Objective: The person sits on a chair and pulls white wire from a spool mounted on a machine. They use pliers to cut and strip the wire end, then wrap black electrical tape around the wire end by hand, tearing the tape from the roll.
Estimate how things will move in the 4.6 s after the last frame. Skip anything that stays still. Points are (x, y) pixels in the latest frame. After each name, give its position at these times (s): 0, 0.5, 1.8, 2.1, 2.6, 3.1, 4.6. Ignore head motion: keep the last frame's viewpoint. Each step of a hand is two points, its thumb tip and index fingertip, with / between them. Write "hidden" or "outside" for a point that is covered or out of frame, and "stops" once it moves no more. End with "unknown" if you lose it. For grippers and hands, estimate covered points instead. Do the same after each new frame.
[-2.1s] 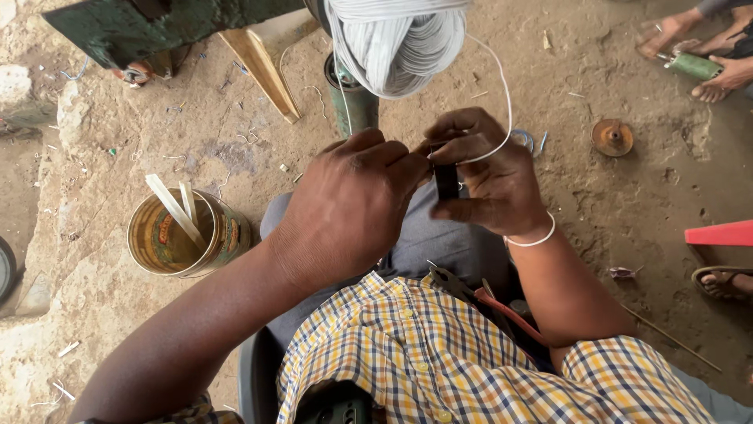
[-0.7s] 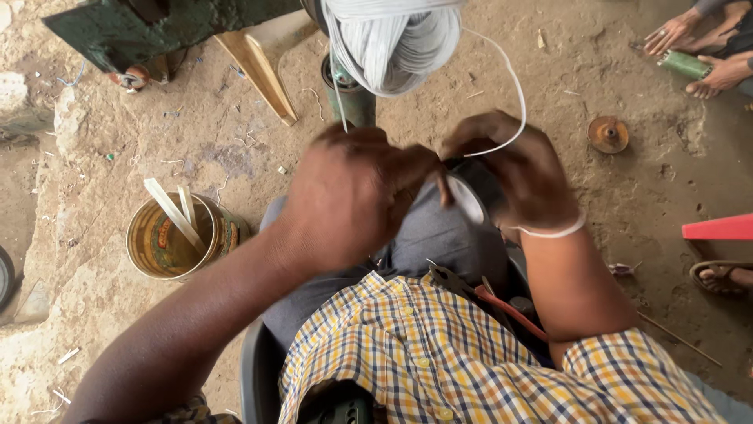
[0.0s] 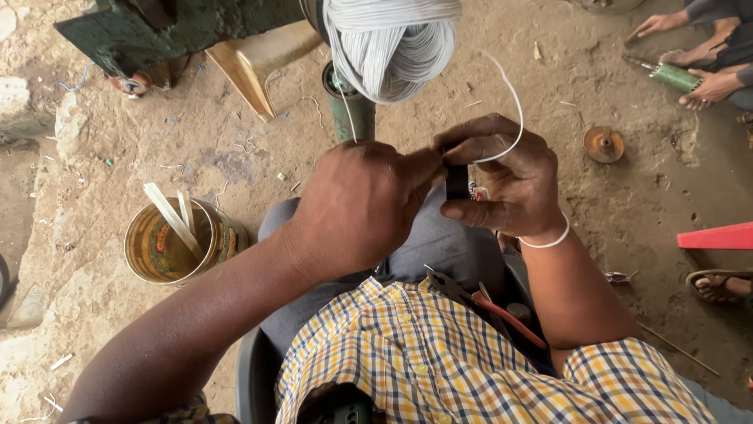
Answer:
black electrical tape roll: (456, 180) (462, 173) (444, 128) (455, 185) (448, 141) (468, 172) (440, 173)
white wire with taped joint: (445, 163) (439, 144) (448, 166) (439, 164) (451, 167) (449, 163) (429, 174)
left hand: (433, 178)/(424, 175) (427, 161)/(419, 162) (439, 180)/(430, 169) (433, 183)/(427, 171) (439, 188)/(439, 171) (448, 178)/(436, 179) (424, 194)/(421, 187)
right hand: (445, 210)/(448, 155) (499, 206)/(452, 114) (461, 158)/(460, 95) (445, 208)/(444, 153) (471, 146)/(464, 94) (449, 209)/(452, 157) (456, 217)/(440, 158)

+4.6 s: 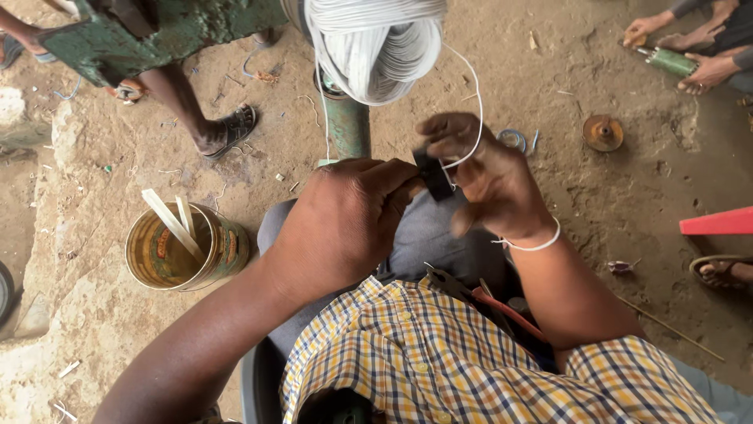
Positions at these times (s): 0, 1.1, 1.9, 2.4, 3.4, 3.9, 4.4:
black electrical tape roll: (433, 173) (448, 190) (457, 152) (462, 150) (446, 165) (452, 167) (440, 121)
white wire with taped joint: (421, 174) (431, 166) (444, 146) (442, 138) (424, 142) (434, 156) (438, 159)
left hand: (417, 195)/(414, 188) (421, 190)/(436, 162) (431, 167)/(451, 142) (435, 163)/(442, 149) (414, 167)/(423, 145) (425, 184)/(428, 172) (428, 185)/(432, 173)
right hand: (451, 219)/(432, 158) (451, 217)/(444, 153) (456, 153)/(453, 108) (453, 177)/(459, 123) (460, 205)/(440, 131) (448, 210)/(439, 148) (453, 161)/(440, 112)

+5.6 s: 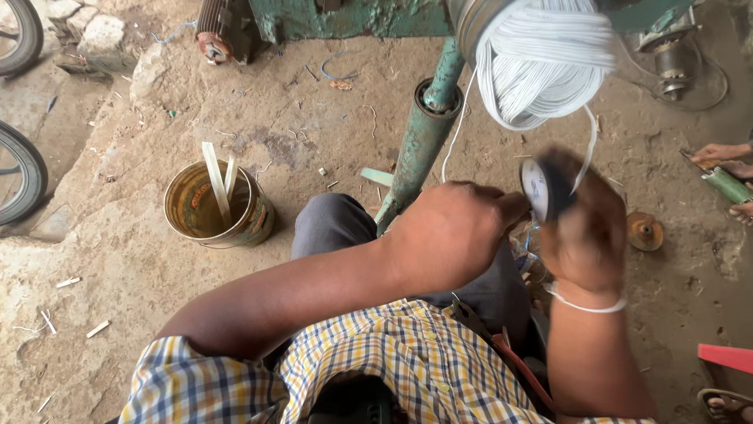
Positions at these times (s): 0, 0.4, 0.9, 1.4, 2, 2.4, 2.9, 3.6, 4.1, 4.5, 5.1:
black electrical tape roll: (545, 188) (547, 228) (540, 223) (538, 230) (533, 202) (544, 228) (594, 236) (681, 145) (663, 140) (656, 148) hidden
white wire with taped joint: (529, 205) (535, 203) (528, 205) (530, 206) (535, 212) (497, 223) (556, 223) (626, 184) (625, 186) (627, 195) hidden
left hand: (503, 230)/(520, 209) (512, 226)/(521, 197) (505, 222)/(507, 214) (510, 224)/(517, 212) (508, 229)/(518, 216) (464, 192)/(491, 174) (550, 245)/(568, 198) (579, 202)/(605, 175) (586, 200)/(606, 172) (578, 208)/(606, 194) (545, 215)/(576, 182)
right hand: (568, 228)/(540, 174) (541, 263)/(541, 196) (568, 212)/(525, 177) (524, 261)/(529, 196) (551, 210)/(534, 158) (558, 261)/(540, 197) (642, 247)/(598, 202) (649, 189)/(671, 164) (626, 190)/(649, 152) (620, 211)/(649, 170) outside

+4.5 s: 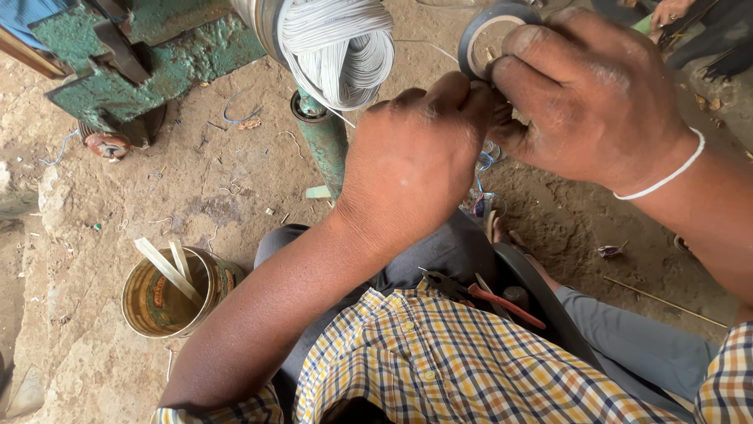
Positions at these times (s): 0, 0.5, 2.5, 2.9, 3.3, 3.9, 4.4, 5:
white wire with taped joint: (492, 99) hidden (466, 105) stops
left hand: (464, 131)/(480, 106) (438, 151)/(444, 108) outside (415, 158)/(406, 120) (377, 60)/outside (374, 16)/outside (354, 33)/outside (301, 240)/(297, 241)
right hand: (505, 116)/(502, 67) outside/(594, 0) (417, 168)/(410, 167) (530, 82)/(502, 39) (450, 27)/outside outside (469, 9)/outside (514, 213)/(511, 211)

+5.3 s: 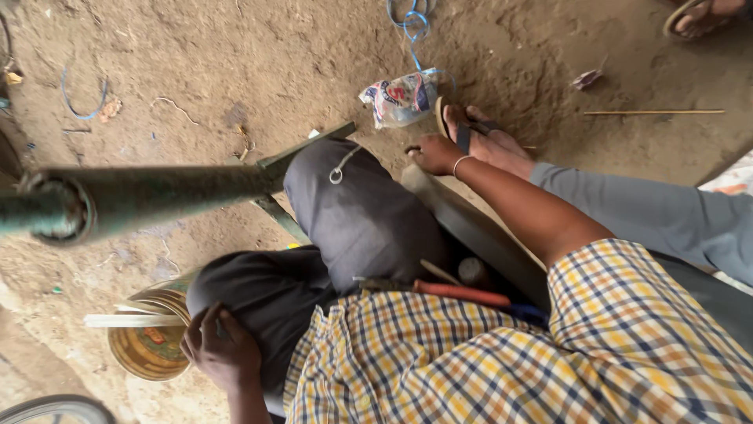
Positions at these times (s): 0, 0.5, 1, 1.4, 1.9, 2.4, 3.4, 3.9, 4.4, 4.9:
blue plastic strip: (412, 21) (412, 21) (419, 14) outside (374, 213) (301, 229) (320, 108) (393, 142) (212, 15) (212, 15)
left hand: (222, 309)/(217, 304) (222, 289)/(214, 289) (227, 282)/(221, 279) (233, 278)/(222, 268) (343, 320)/(326, 263) (176, 409)/(179, 398) (331, 321)/(336, 307) outside (318, 207)/(306, 189) (272, 207)/(267, 196)
right hand: (400, 151)/(397, 147) (432, 52)/(448, 42) (411, 35)/(424, 41) (364, 91)/(359, 81) (395, 214)/(385, 202) (411, 93)/(413, 86) unknown

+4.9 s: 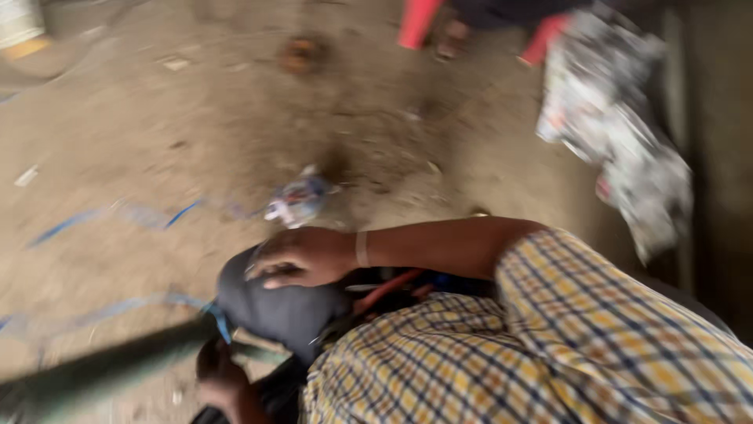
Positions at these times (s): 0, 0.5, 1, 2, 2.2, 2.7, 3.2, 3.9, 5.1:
small white rolled strip: hidden hidden hidden hidden hidden hidden hidden (271, 325) (251, 285)
left hand: (222, 335)/(215, 330) (235, 328)/(229, 319) (241, 331)/(239, 323) (256, 331)/(248, 323) (257, 334)/(250, 328) (264, 333)/(258, 325) (274, 326)/(264, 315) (274, 322)/(263, 315) (264, 318)/(256, 301)
right hand: (271, 286)/(254, 275) (275, 228)/(275, 223) (283, 242)/(283, 238) (262, 249)/(262, 245) (228, 242)/(230, 246) (251, 258)/(251, 254) (247, 266)/(272, 257) (246, 262)/(249, 255) (232, 249)/(237, 282)

